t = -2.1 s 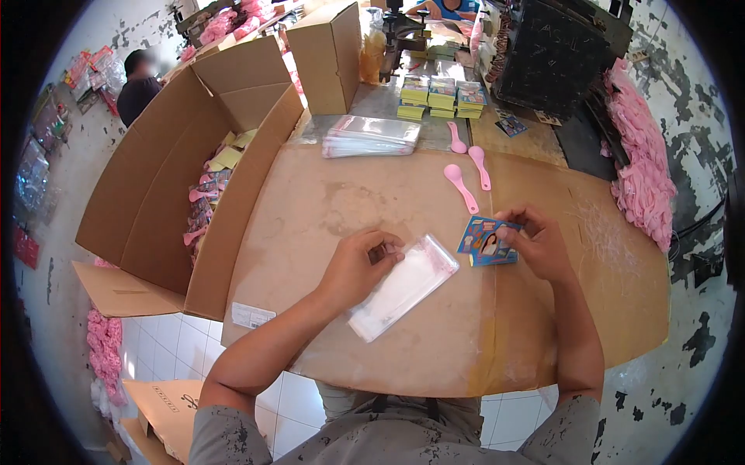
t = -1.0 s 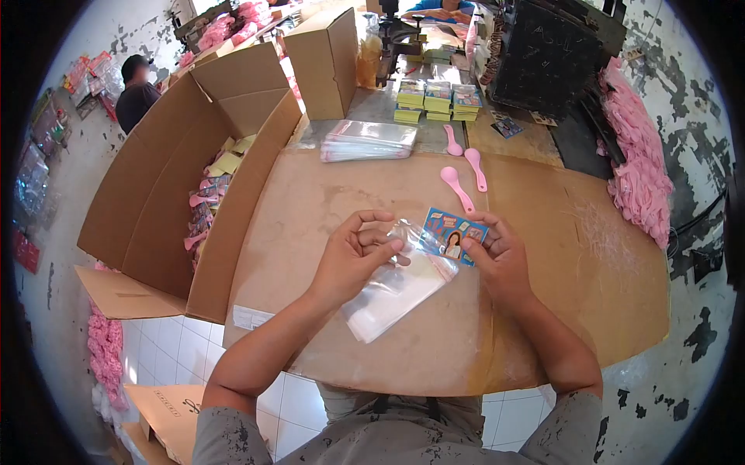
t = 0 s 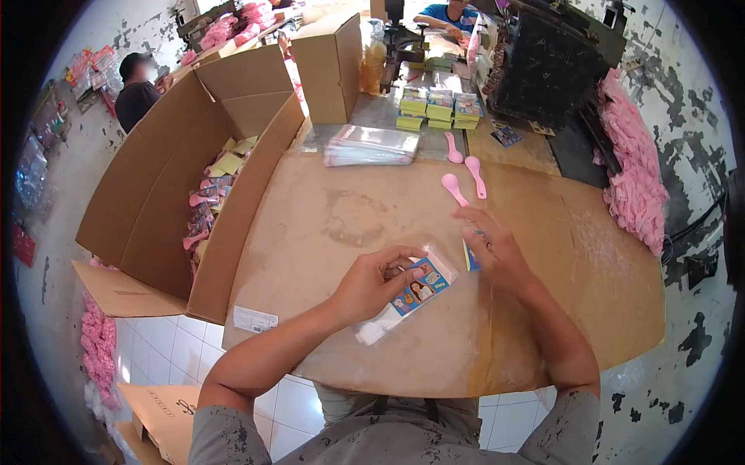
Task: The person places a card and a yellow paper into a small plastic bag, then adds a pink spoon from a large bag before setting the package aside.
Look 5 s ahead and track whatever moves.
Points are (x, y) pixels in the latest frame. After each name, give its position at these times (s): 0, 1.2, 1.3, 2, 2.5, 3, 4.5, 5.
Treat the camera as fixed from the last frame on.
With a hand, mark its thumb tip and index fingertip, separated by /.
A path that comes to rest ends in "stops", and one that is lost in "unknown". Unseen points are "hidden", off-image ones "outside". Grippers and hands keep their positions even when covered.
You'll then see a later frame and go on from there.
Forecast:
blue picture card with yellow back: (418, 286) (411, 276) (410, 277) (414, 308) (426, 303) (440, 298) (421, 322) (422, 326)
small clear plastic bag: (405, 298) (400, 289) (399, 289) (403, 304) (446, 291) (436, 287) (422, 313) (423, 317)
pink plastic spoon: (456, 193) (461, 237) (460, 241) (412, 297) (451, 294) hidden hidden hidden
left hand: (418, 276)/(424, 258) (411, 259)/(417, 248) (411, 260)/(419, 249) (421, 274)/(432, 266) (423, 292)/(437, 262) (423, 291)/(437, 266) (421, 298)/(427, 258) (427, 296)/(439, 257)
right hand: (462, 238)/(455, 226) (485, 223)/(478, 225) (485, 224)/(478, 226) (455, 268)/(421, 232) (463, 282)/(456, 273) (450, 271)/(446, 257) (440, 278)/(435, 259) (482, 274)/(481, 257)

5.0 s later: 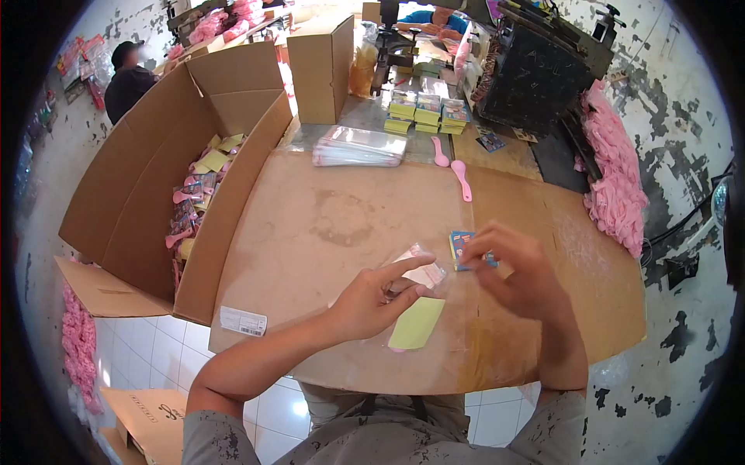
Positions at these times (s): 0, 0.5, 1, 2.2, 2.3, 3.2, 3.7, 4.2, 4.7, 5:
blue picture card with yellow back: (416, 323) (415, 332) (418, 307) (428, 295) (430, 296) (430, 283) (359, 193) hidden hidden hidden
small clear plastic bag: (417, 314) (416, 324) (418, 304) (429, 294) (430, 295) (430, 285) (368, 198) hidden hidden hidden
pink plastic spoon: hidden (392, 352) hidden (423, 324) (424, 324) (426, 314) (389, 222) (203, 183) stops
left hand: (420, 293)/(431, 256) (423, 303)/(431, 263) (417, 276)/(425, 254) (411, 269)/(417, 263) (410, 272)/(417, 266) (407, 265)/(413, 253) (351, 217)/(352, 202) (401, 272)/(395, 252) (396, 268)/(392, 257) (394, 263)/(392, 253)
right hand: (475, 270)/(475, 254) (441, 269)/(441, 258) (589, 238)/(587, 227) (449, 273)/(443, 265) (451, 271)/(445, 265) (449, 279)/(439, 262) (469, 257)/(463, 242) (488, 248)/(487, 233) (493, 238)/(495, 223) (486, 249)/(483, 241)

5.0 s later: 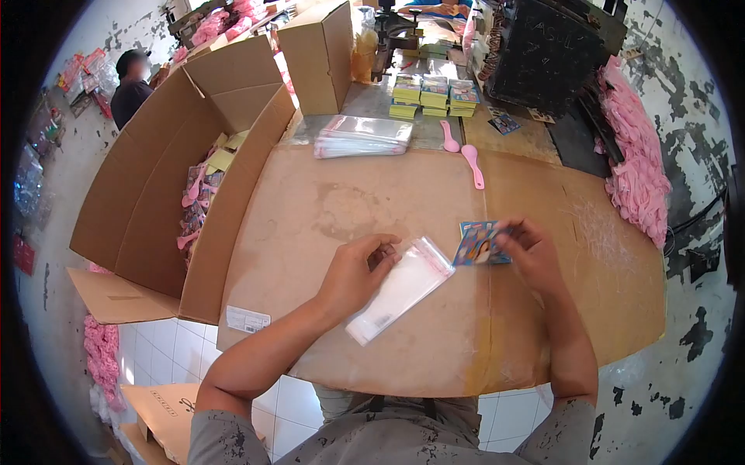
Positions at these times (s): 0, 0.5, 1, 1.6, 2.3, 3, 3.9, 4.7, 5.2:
blue picture card with yellow back: (480, 244) (430, 292) (461, 242) (464, 248) (454, 256) (445, 281) (433, 279) (400, 278) (400, 277)
small clear plastic bag: (400, 289) (391, 284) (396, 282) (403, 279) (406, 274) (416, 285) (409, 299) (384, 292) (388, 291)
pink plastic spoon: (473, 165) (473, 165) (473, 165) (473, 165) (473, 165) (473, 165) (473, 165) (460, 185) (463, 253)
left hand: (397, 260)/(395, 248) (384, 234)/(383, 226) (404, 258)/(400, 227) (408, 268)/(409, 235) (413, 275)/(414, 244) (413, 278)/(413, 241) (422, 294)/(426, 252) (406, 263)/(408, 239) (411, 272)/(411, 241)
right hand: (498, 243)/(494, 235) (451, 289)/(440, 279) (475, 250)/(480, 221) (483, 247)/(492, 224) (470, 258)/(482, 238) (465, 278)/(458, 266) (457, 270)/(461, 250) (486, 195)/(478, 184) (490, 234)/(478, 249)

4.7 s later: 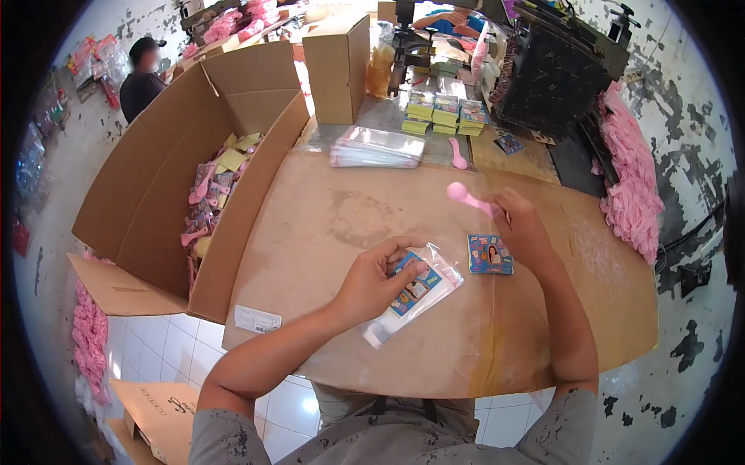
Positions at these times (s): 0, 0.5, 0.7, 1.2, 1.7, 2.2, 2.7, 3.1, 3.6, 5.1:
blue picture card with yellow back: (414, 282) (415, 282) (415, 281) (423, 291) (419, 320) (425, 320) (431, 321) (426, 330) (424, 316) (445, 305)
small clear plastic bag: (404, 294) (408, 292) (408, 289) (414, 298) (412, 314) (456, 285) (432, 312) (427, 320) (425, 309) (445, 304)
pink plastic spoon: (471, 200) (475, 261) (471, 269) (458, 276) (416, 311) (460, 290) (422, 351) (410, 354) (413, 343) (444, 332)
left hand: (422, 269)/(423, 247) (425, 277)/(426, 249) (425, 282)/(430, 255) (431, 290)/(435, 270) (433, 287)/(442, 275) (432, 300)/(447, 264) (433, 287)/(439, 256) (431, 302)/(437, 262) (430, 286)/(439, 261) (428, 283)/(441, 275)
right hand: (494, 209)/(487, 200) (499, 244)/(488, 258) (494, 244)/(485, 263) (471, 226)/(475, 245) (476, 264)/(446, 230) (466, 274)/(468, 265) (454, 265)/(450, 251) (447, 265)/(446, 254) (615, 249)/(612, 250) (471, 281)/(460, 276)

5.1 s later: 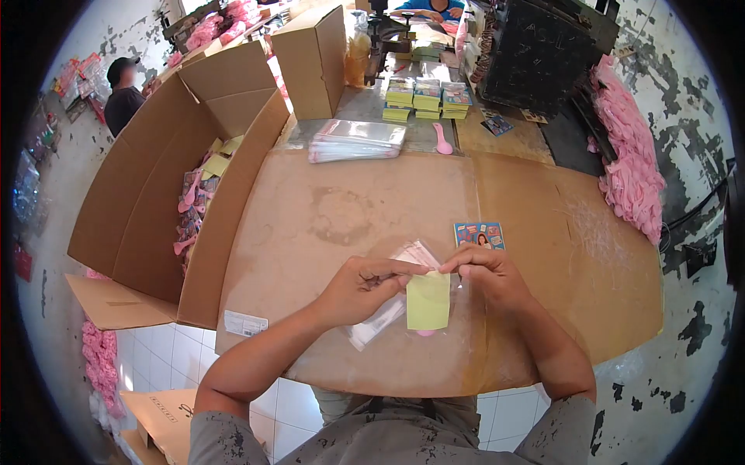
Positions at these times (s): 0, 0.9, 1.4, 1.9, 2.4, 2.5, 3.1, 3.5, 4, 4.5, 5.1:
blue picture card with yellow back: (427, 302) (428, 280) (202, 144) hidden hidden hidden hidden hidden hidden hidden hidden
small clear plastic bag: (427, 301) (428, 283) (202, 146) hidden hidden hidden hidden hidden hidden hidden hidden
pink plastic spoon: (426, 332) (429, 313) hidden hidden hidden hidden hidden hidden hidden hidden hidden
blue picture card with yellow back: (478, 237) (478, 237) (479, 244) (483, 245) (425, 307) (426, 308) (427, 294) (453, 243) (435, 286) (400, 294) (398, 287)
small clear plastic bag: hidden hidden (389, 297) (395, 294) (392, 293) (391, 292) (382, 273) (389, 290) (406, 291) (388, 305) (385, 298)
left hand: (407, 280)/(423, 271) (412, 278)/(420, 257) (376, 234)/(372, 213) (396, 271)/(390, 256) (396, 264)/(396, 252) (395, 264)/(395, 252) (382, 240)/(380, 223) (401, 262)/(393, 230) (408, 283)/(412, 247) (409, 285)/(415, 252) (408, 281)/(416, 254)
right hand: (457, 275)/(444, 271) (452, 287)/(443, 265) (491, 241)/(490, 219) (497, 239)/(500, 227) (448, 299)/(443, 292) (443, 302)/(438, 296) (451, 284)/(445, 268) (472, 249)/(475, 229) (451, 281)/(448, 266) (441, 267)/(431, 262) (441, 134)/(440, 133)

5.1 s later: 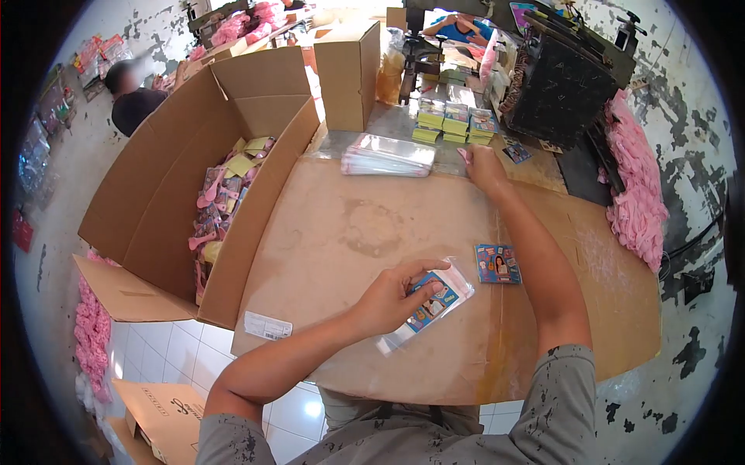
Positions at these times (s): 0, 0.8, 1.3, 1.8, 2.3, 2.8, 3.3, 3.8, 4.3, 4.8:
blue picture card with yellow back: (430, 299) (429, 299) (431, 312) (429, 327) (454, 308) (436, 319) (438, 316) (446, 309) (451, 310) (458, 313)
small clear plastic bag: (420, 308) (422, 309) (428, 315) (423, 323) (447, 303) (431, 314) (435, 315) (448, 309) (453, 309) (462, 313)
pink plastic spoon: (464, 155) (476, 243) (460, 264) (421, 328) (419, 332) (418, 337) (416, 341) (429, 340) (441, 340) (452, 339)
left hand: (439, 294)/(446, 270) (442, 290)/(445, 260) (444, 287)/(449, 270) (440, 286)/(451, 266) (443, 297)/(453, 265) (437, 298)/(437, 256) (441, 289)/(449, 260) (441, 280)/(449, 270) (439, 281)/(447, 276) (438, 289)/(447, 285)
right hand: (468, 158)/(466, 157) (480, 228)/(481, 187) (470, 245)/(476, 219) (463, 285)/(451, 279) (470, 273)/(468, 263) (453, 275)/(448, 257) (577, 279)/(579, 285) (610, 274)/(611, 254) (467, 288)/(460, 275) (484, 287)/(471, 284)

